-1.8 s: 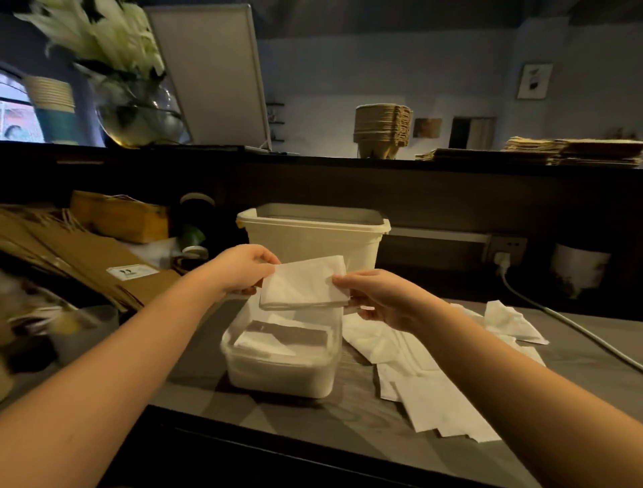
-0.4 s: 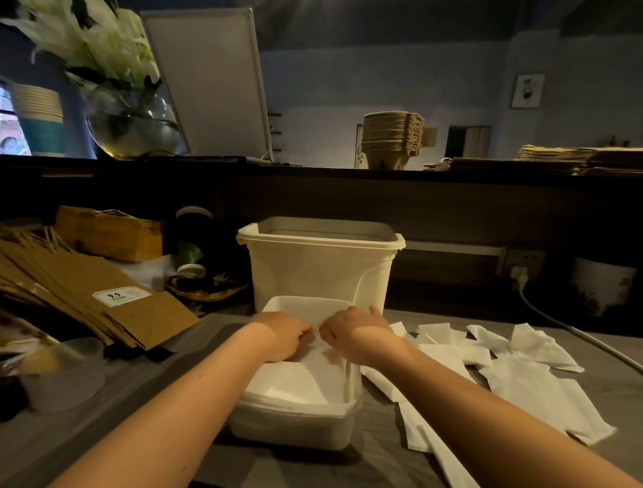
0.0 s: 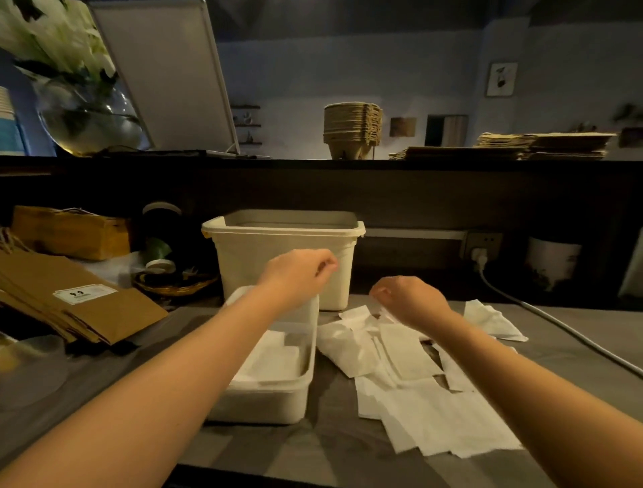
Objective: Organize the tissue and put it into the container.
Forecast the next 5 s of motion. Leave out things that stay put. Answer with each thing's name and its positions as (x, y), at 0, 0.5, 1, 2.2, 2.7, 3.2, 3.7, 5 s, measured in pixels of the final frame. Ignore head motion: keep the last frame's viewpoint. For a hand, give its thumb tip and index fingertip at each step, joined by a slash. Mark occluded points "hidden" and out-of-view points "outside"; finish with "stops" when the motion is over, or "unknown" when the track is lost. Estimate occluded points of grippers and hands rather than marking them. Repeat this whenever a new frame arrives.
stack of white tissues: (406, 350) (406, 350) (408, 356) (414, 332) (449, 313) (440, 323) (449, 313) (423, 327)
left hand: (335, 261)/(339, 260) (379, 323)/(367, 324) (376, 334)/(376, 337) (394, 294)/(398, 294) (384, 324)/(375, 315) (381, 335)/(370, 322) (383, 283)/(385, 277) (402, 301)/(408, 295)
right hand: (374, 289)/(369, 295) (407, 337)/(415, 336) (409, 330)/(412, 321) (414, 306)/(413, 297) (454, 291)/(445, 287) (440, 295)/(441, 293) (447, 288)/(442, 288) (418, 302)/(425, 305)

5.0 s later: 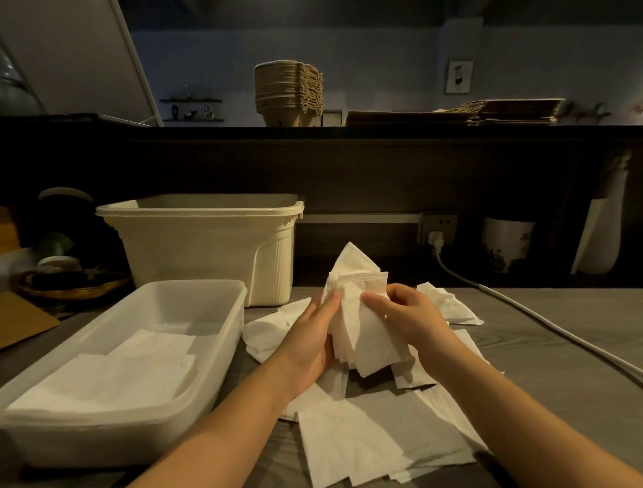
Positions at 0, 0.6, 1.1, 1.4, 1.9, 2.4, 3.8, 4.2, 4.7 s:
stack of white tissues: (364, 317) (371, 295) (372, 306) (372, 305) (369, 313) (364, 339) (354, 323) (359, 313) (349, 324)
left hand: (339, 288)/(348, 281) (344, 292)/(355, 285) (360, 310)/(370, 297) (372, 325)/(362, 291) (364, 320)/(367, 296) (346, 295)/(346, 284) (330, 287)/(334, 282) (341, 300)/(330, 287) (343, 287)/(344, 275)
right hand: (359, 288)/(368, 291) (381, 270)/(369, 265) (375, 279)/(375, 278) (373, 277)/(372, 275) (369, 282)/(373, 275) (343, 318)/(345, 273) (360, 305)/(356, 298) (361, 299)/(362, 290) (338, 318)/(340, 283)

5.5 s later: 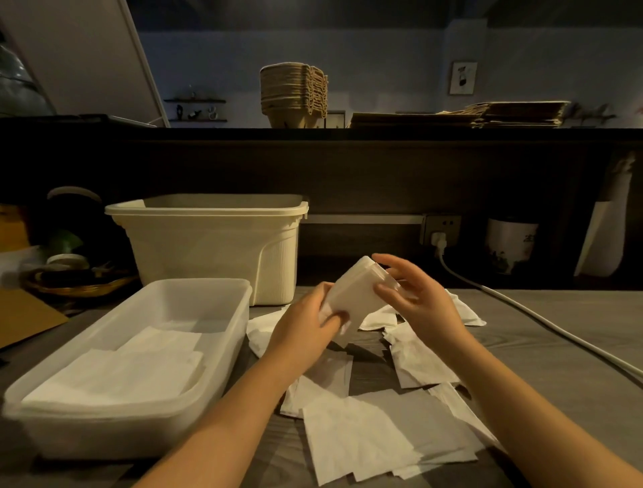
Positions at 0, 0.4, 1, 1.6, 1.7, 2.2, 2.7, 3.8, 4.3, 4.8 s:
stack of white tissues: (357, 294) (362, 305) (351, 308) (348, 331) (347, 332) (349, 335) (356, 333) (350, 328) (361, 334) (362, 336)
left hand: (347, 307)/(340, 284) (357, 314)/(350, 289) (339, 294)/(333, 266) (324, 289)/(327, 290) (321, 288)/(326, 290) (335, 290)/(333, 280) (351, 325)/(343, 288) (343, 318)/(335, 282) (354, 319)/(359, 305) (348, 313)/(359, 296)
right hand: (372, 281)/(375, 253) (379, 277)/(371, 268) (361, 307)/(365, 288) (359, 339)/(357, 317) (358, 340)/(353, 320) (357, 336)/(348, 306) (370, 331)/(375, 314) (376, 330)/(378, 318) (360, 323)/(353, 297) (369, 339)/(361, 310)

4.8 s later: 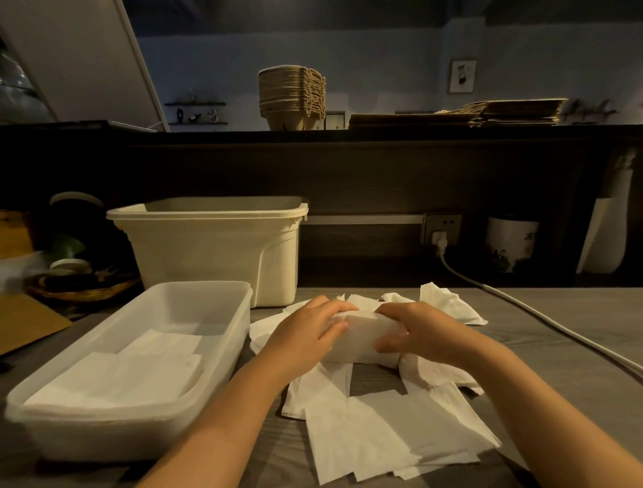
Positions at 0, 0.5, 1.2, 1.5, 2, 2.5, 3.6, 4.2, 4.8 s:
stack of white tissues: (362, 337) (361, 337) (363, 295) (349, 288) (207, 266) (182, 350) (161, 346) stops
bunch of white tissues: (391, 433) (391, 433) (391, 433) (391, 433) (391, 433) (391, 433) (391, 433) (391, 433) (397, 420)
left hand: (348, 313)/(359, 297) (362, 341)/(356, 289) (355, 289)/(338, 274) (338, 266)/(333, 268) (207, 246)/(209, 235) (163, 328)/(185, 321) (323, 335)/(324, 320) (345, 346)/(344, 332) (342, 364)/(336, 356)
right hand: (370, 339)/(361, 310) (370, 338)/(364, 318) (379, 293)/(383, 285) (369, 290)/(369, 286) (242, 251)/(246, 256) (207, 327)/(222, 328) (331, 348)/(327, 337) (349, 399)/(325, 373) (380, 433)/(364, 397)

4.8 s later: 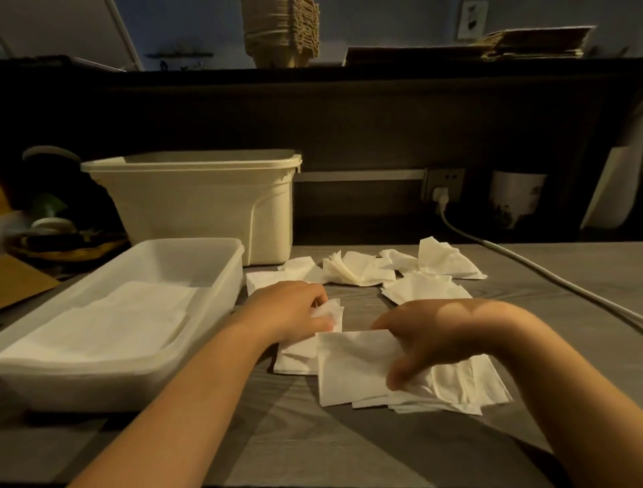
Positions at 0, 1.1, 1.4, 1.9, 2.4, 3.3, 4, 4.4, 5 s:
bunch of white tissues: (392, 370) (378, 275) (381, 276) (377, 269) (384, 259) (369, 255) (373, 278) (378, 276) (392, 254)
left hand: (337, 318)/(332, 310) (374, 298)/(371, 285) (373, 294)/(374, 283) (350, 276)/(354, 274) (340, 267)/(338, 256) (347, 264)/(343, 252) (357, 268)/(356, 255) (357, 268)/(367, 260) (332, 257)/(338, 250)
right hand: (375, 381)/(359, 349) (369, 261)/(372, 255) (379, 256)/(379, 251) (388, 248)/(380, 249) (395, 236)/(386, 235) (390, 234)/(379, 233) (366, 263)/(379, 250) (375, 266)/(367, 256) (399, 232)/(397, 215)

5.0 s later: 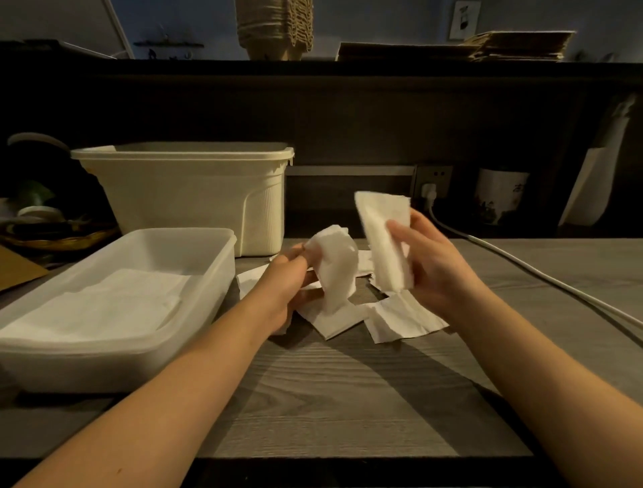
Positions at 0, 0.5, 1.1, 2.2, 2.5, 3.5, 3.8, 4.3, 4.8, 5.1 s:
bunch of white tissues: (380, 247) (359, 271) (341, 250) (339, 290) (342, 297) (354, 290) (351, 289) (348, 272) (347, 258) (325, 269)
left hand: (321, 246)/(327, 240) (329, 237)/(350, 243) (325, 230)/(323, 218) (325, 236)/(325, 230) (337, 248)/(337, 238) (342, 274)/(345, 268) (342, 265)/(343, 262) (336, 248)/(335, 244) (339, 239)/(341, 236) (328, 245)/(344, 235)
right hand: (385, 223)/(384, 207) (356, 246)/(360, 215) (350, 255)/(351, 250) (343, 273)/(335, 257) (340, 303)/(329, 265) (348, 281)/(361, 277) (358, 289)/(362, 274) (360, 296)/(365, 285) (348, 253)/(344, 253) (345, 265)/(343, 270)

